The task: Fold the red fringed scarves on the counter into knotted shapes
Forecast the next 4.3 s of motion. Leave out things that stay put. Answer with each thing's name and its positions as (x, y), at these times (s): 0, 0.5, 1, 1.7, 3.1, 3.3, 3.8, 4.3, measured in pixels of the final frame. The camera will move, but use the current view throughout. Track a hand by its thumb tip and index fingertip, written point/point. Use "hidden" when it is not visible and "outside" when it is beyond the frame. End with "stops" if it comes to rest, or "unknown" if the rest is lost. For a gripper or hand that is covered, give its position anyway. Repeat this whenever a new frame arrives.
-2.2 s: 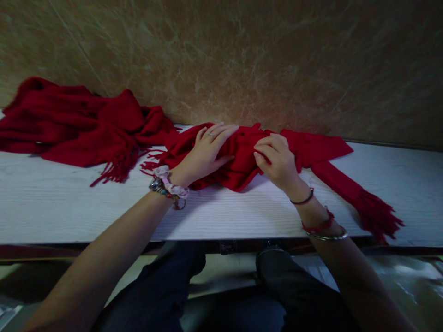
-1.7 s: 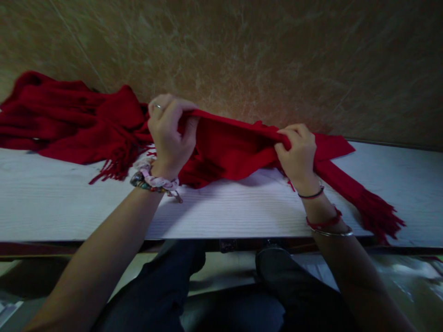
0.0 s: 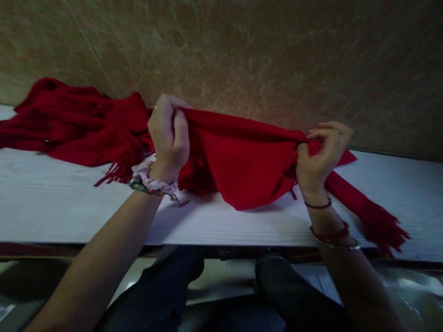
red fringed scarf: (239, 159) (243, 172) (234, 163) (235, 160) (230, 173) (231, 169) (229, 160) (230, 178)
left hand: (183, 107)/(192, 114) (239, 185)/(253, 147) (219, 164)/(233, 150) (230, 147)/(234, 149) (237, 159)/(243, 151) (228, 151)/(238, 147) (210, 134)/(218, 129) (244, 163)/(246, 158)
right hand: (304, 144)/(303, 141) (283, 149)/(280, 146) (254, 165)/(250, 165) (278, 157)/(272, 153) (267, 154)/(262, 154) (267, 154)/(261, 153) (287, 144)/(281, 144) (267, 153)/(262, 152)

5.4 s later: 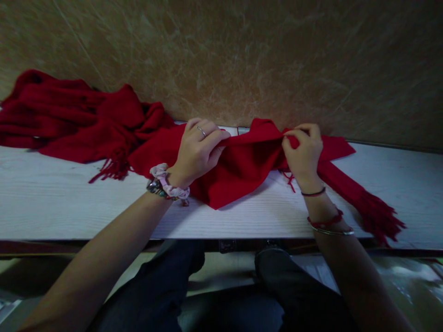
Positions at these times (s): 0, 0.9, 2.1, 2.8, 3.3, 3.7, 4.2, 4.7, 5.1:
red fringed scarf: (227, 164) (224, 165) (212, 154) (220, 159) (221, 160) (221, 160) (224, 160) (224, 159) (225, 156)
left hand: (225, 140)/(228, 139) (221, 139)/(225, 140) (185, 129)/(190, 105) (237, 162)/(238, 156) (234, 146)/(228, 151) (241, 158)/(233, 160) (226, 149)/(227, 142) (223, 140)/(229, 137) (222, 140)/(225, 139)
right hand: (290, 135)/(286, 135) (264, 152)/(254, 150) (266, 147)/(264, 143) (254, 159)/(245, 156) (254, 155)/(249, 150) (276, 145)/(267, 144) (274, 141)/(270, 138) (269, 146)/(262, 144) (282, 143)/(276, 140)

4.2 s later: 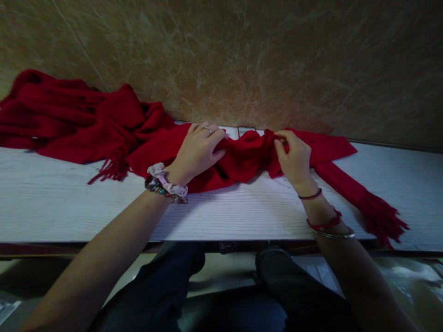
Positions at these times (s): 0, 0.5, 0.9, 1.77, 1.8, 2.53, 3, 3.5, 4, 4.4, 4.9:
left hand: (227, 149)/(228, 142) (224, 140)/(229, 137) (223, 140)/(226, 139) (237, 161)/(242, 133) (241, 165)/(246, 135) (232, 150)/(235, 148) (243, 162)/(251, 143) (241, 155)/(238, 149) (230, 137)/(227, 138) (218, 133)/(222, 130) (226, 152)/(245, 147)
right hand: (276, 141)/(271, 138) (270, 147)/(263, 144) (284, 143)/(277, 141) (269, 142)/(269, 142) (268, 143)/(268, 143) (275, 139)/(275, 140) (261, 150)/(259, 149) (269, 144)/(267, 143) (279, 143)/(270, 139) (278, 143)/(272, 140) (269, 146)/(266, 145)

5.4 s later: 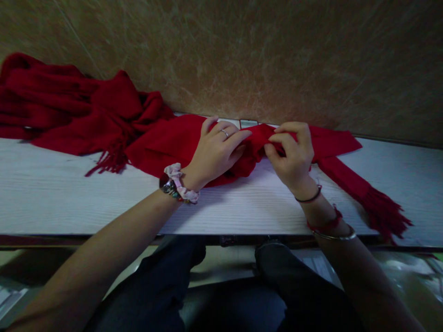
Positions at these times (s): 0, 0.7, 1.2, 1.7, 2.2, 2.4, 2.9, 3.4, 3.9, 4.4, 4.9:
left hand: (246, 147)/(250, 136) (237, 136)/(240, 135) (242, 141)/(244, 130) (238, 134)/(244, 134) (228, 126)/(231, 123) (227, 129)/(231, 121) (234, 141)/(241, 136) (231, 145)/(247, 124) (249, 156)/(243, 136) (232, 138)/(237, 133) (242, 152)/(245, 130)
right hand: (266, 142)/(266, 143) (259, 147)/(261, 142) (278, 140)/(271, 137) (273, 141)/(267, 139) (300, 129)/(293, 126) (281, 135)/(275, 132) (276, 138)/(269, 137) (276, 138)/(270, 138) (279, 136)/(272, 138) (274, 139)/(270, 138) (272, 138)/(269, 137)

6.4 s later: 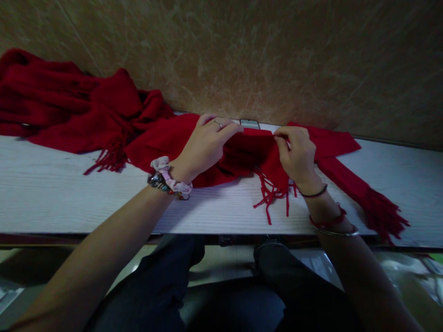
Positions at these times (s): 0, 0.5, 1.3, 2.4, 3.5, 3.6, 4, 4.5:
red fringed scarf: (228, 155) (228, 156) (231, 148) (226, 161) (227, 157) (227, 158) (222, 164) (218, 163)
left hand: (223, 135)/(241, 133) (236, 140)/(238, 137) (223, 122)/(223, 122) (234, 143)/(232, 138) (220, 112)/(232, 119) (217, 107)/(229, 112) (227, 139)/(233, 143) (198, 145)/(202, 133)
right hand: (277, 136)/(273, 137) (261, 153)/(263, 143) (318, 124)/(310, 119) (259, 174)/(253, 161) (314, 176)/(302, 170) (309, 152)/(301, 144) (285, 165)/(280, 161) (273, 163)/(267, 162)

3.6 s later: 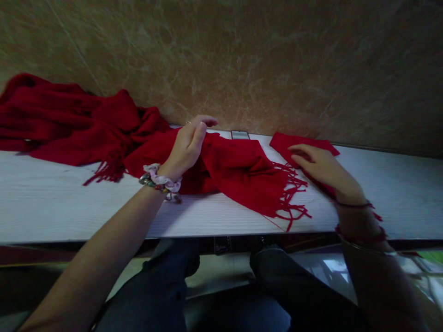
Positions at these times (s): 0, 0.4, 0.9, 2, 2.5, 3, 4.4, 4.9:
red fringed scarf: (218, 166) (216, 172) (211, 171) (194, 160) (191, 170) (192, 172) stops
left hand: (208, 125)/(219, 127) (218, 149)/(224, 153) (193, 155)/(196, 144) unknown
right hand: (291, 159)/(285, 152) (273, 171)/(269, 168) (262, 170)/(257, 169) (273, 153)/(266, 153) (252, 166)/(246, 152) (268, 174)/(264, 163) (293, 163)/(287, 156) (245, 196)/(241, 179)

